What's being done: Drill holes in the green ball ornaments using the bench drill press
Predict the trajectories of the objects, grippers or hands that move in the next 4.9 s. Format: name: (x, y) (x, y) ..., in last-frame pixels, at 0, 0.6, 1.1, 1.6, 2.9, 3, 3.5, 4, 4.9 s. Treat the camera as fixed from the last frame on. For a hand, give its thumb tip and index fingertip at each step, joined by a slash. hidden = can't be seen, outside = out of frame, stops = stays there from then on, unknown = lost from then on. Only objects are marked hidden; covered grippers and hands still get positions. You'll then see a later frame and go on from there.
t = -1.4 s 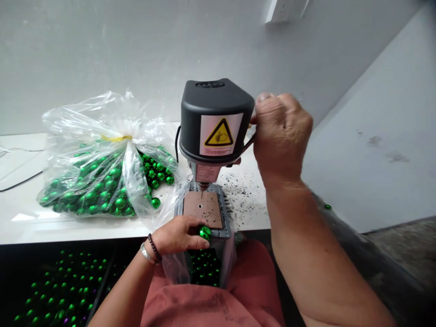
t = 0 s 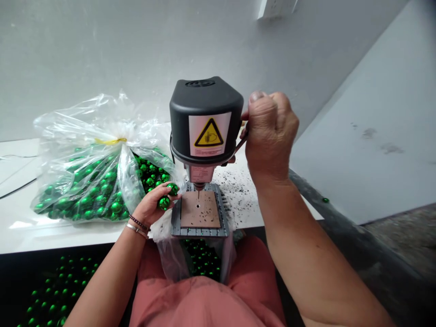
drill press lever with red grip: (241, 143) (238, 145) (239, 145) (248, 168) (242, 146) (242, 146) (243, 145) (245, 145) (247, 148)
green ball ornament: (173, 189) (192, 200) (199, 203) (199, 203) (204, 229) (207, 241) hidden hidden hidden
green ball ornament: (164, 203) hidden hidden hidden hidden hidden (186, 208) (193, 205) (200, 203)
left hand: (172, 188)/(173, 185) (198, 205)/(194, 199) (201, 209)/(198, 197) (201, 209)/(198, 207) (209, 238)/(207, 230) (209, 242)/(208, 232) (182, 201)/(186, 202) (196, 207)/(194, 198) (203, 209)/(203, 198)
right hand: (260, 92)/(249, 119) (251, 84)/(247, 111) (251, 84)/(249, 110) (262, 164)/(257, 175) (263, 93)/(253, 123) (263, 95)/(252, 124) (261, 98)/(253, 124) (260, 97)/(259, 122) (260, 108)/(265, 132)

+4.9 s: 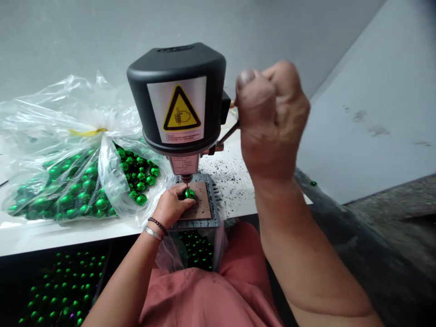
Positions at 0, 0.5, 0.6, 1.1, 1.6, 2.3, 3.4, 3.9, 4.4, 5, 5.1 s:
drill press lever with red grip: (231, 132) (230, 162) (228, 165) (231, 163) (227, 122) (227, 119) (227, 129) (230, 120) (228, 121) (227, 160) (226, 162)
green ball ornament: (189, 194) (190, 195) (189, 195) (189, 195) (193, 247) hidden hidden hidden hidden hidden hidden
green ball ornament: hidden hidden hidden hidden hidden (152, 175) (184, 197) (189, 195) stops
left hand: (193, 200)/(193, 190) (192, 200)/(191, 189) (192, 200)/(191, 188) (193, 201)/(192, 190) (191, 226)/(192, 206) (154, 179)/(151, 169) (186, 202)/(186, 189) (192, 202)/(192, 192) (192, 202)/(192, 195) stops
right hand: (246, 75)/(253, 110) (236, 176)/(238, 179) (236, 180)/(237, 181) (244, 167)/(239, 169) (243, 62)/(244, 92) (243, 46)/(239, 88) (244, 43)/(237, 85) (235, 47)/(225, 89) (214, 38)/(220, 94) (242, 161)/(230, 147) (239, 169)/(228, 156)

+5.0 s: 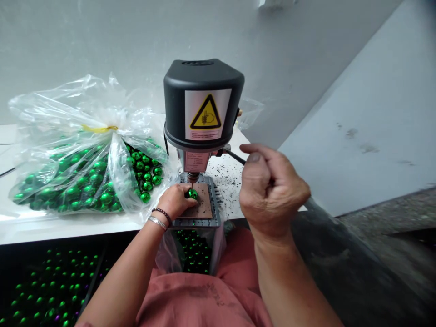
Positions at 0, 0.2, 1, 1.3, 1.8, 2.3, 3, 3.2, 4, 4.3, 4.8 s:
drill press lever with red grip: (238, 159) (237, 161) (239, 161) (238, 139) (240, 139) (236, 132) (235, 131) (237, 131) (236, 163) (234, 165) (241, 150)
green ball ornament: (193, 194) (193, 194) (192, 195) (190, 210) hidden hidden hidden hidden hidden hidden hidden
green ball ornament: hidden hidden hidden hidden (172, 206) (184, 194) (197, 193) (196, 193) (191, 195) stops
left hand: (195, 201)/(194, 196) (195, 202)/(195, 196) (195, 200)/(194, 197) (196, 217)/(194, 214) (173, 185)/(178, 196) (186, 195)/(187, 190) (196, 199)/(197, 188) (197, 200)/(198, 191) (196, 200)/(196, 192) stops
right hand: (252, 160)/(241, 148) (248, 168)/(239, 156) (253, 161)/(242, 147) (265, 97)/(244, 102) (264, 98)/(244, 105) (248, 76)/(244, 102) (246, 72)/(251, 99) (252, 76)/(242, 103) (245, 176)/(237, 163) (245, 180)/(238, 166) (260, 140)/(245, 130)

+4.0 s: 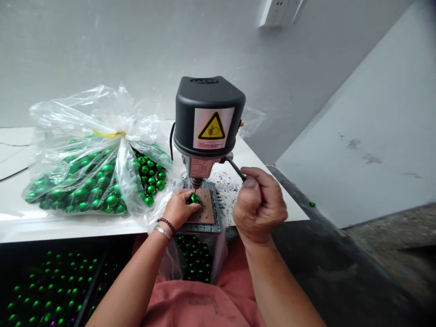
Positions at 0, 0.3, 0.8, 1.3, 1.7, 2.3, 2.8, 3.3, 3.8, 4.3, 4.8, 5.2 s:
drill press lever with red grip: (238, 171) (237, 173) (243, 159) (244, 145) (244, 145) (243, 147) (247, 149) (246, 151) (240, 166) (237, 170) (235, 173) (242, 146)
green ball ornament: (195, 200) (194, 199) (192, 199) (193, 279) hidden hidden hidden hidden hidden hidden hidden hidden
green ball ornament: hidden hidden hidden hidden (164, 181) (182, 194) (192, 200) (195, 198) (196, 199) (194, 199) (195, 198) (191, 204)
left hand: (199, 205)/(198, 197) (199, 205)/(198, 200) (198, 205)/(197, 198) (166, 186)/(164, 181) (167, 187)/(164, 177) (183, 199)/(184, 190) (192, 206)/(194, 192) (197, 203)/(197, 193) (197, 204)/(197, 196) (198, 205)/(198, 198) (198, 205)/(198, 200) (195, 209)/(195, 206)
right hand: (247, 183)/(240, 170) (247, 187)/(241, 174) (261, 151)/(247, 141) (266, 113)/(245, 116) (265, 114)/(247, 114) (269, 113)/(248, 116) (271, 116)/(248, 119) (269, 123)/(249, 123) (253, 171)/(242, 169) (246, 184)/(238, 183) (242, 192)/(234, 188) (266, 107)/(247, 134)

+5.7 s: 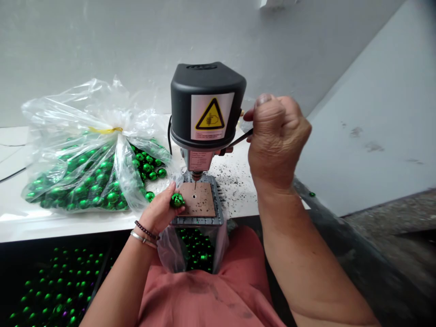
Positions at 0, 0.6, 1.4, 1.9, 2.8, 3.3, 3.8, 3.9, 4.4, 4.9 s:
drill press lever with red grip: (243, 137) (246, 138) (248, 140) (248, 144) (239, 161) (236, 164) (240, 154) (243, 142) stops
green ball ornament: (176, 201) (189, 191) (200, 191) (200, 192) (193, 191) (193, 194) (191, 194) (190, 194) (190, 275) hidden
left hand: (177, 183)/(181, 192) (192, 194)/(188, 187) (198, 197)/(196, 184) (199, 198)/(198, 189) (199, 199)/(199, 189) (199, 199)/(197, 188) (198, 200)/(198, 190) (196, 201)/(196, 189) (166, 189)/(170, 183) (155, 187)/(158, 178)
right hand: (267, 95)/(248, 123) (271, 95)/(252, 122) (272, 101)/(255, 125) (260, 123)/(254, 143) (253, 160)/(240, 145) (250, 174)/(240, 157) (261, 145)/(244, 135) (264, 116)/(243, 115) (262, 108)/(240, 111) (261, 109)/(243, 112)

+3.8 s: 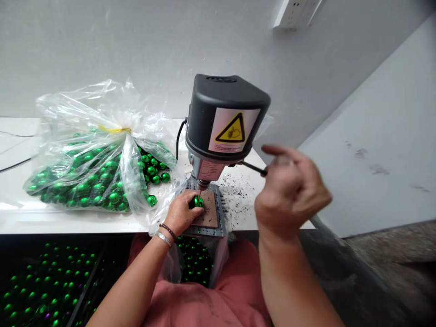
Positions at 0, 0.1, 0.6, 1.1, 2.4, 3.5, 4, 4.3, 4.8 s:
drill press lever with red grip: (255, 168) (259, 156) (260, 154) (260, 154) (265, 158) (258, 167) (253, 175) (247, 174) (260, 152)
green ball ornament: (198, 203) (197, 202) (195, 292) hidden hidden hidden hidden hidden hidden
green ball ornament: hidden hidden hidden hidden (188, 200) (199, 201) (199, 201) (198, 201) (196, 207)
left hand: (201, 208)/(202, 197) (199, 209)/(200, 196) (170, 194)/(173, 188) (157, 189)/(161, 181) (191, 204)/(186, 195) (201, 207)/(200, 196) (201, 207)/(199, 200) (201, 208)/(200, 201) (200, 217)/(199, 210)
right hand: (279, 161)/(260, 149) (286, 133)/(261, 129) (284, 125)/(258, 124) (283, 126)/(261, 125) (290, 134)/(265, 138) (274, 165)/(259, 163) (263, 184)/(252, 170) (256, 193)/(245, 182) (286, 122)/(260, 123)

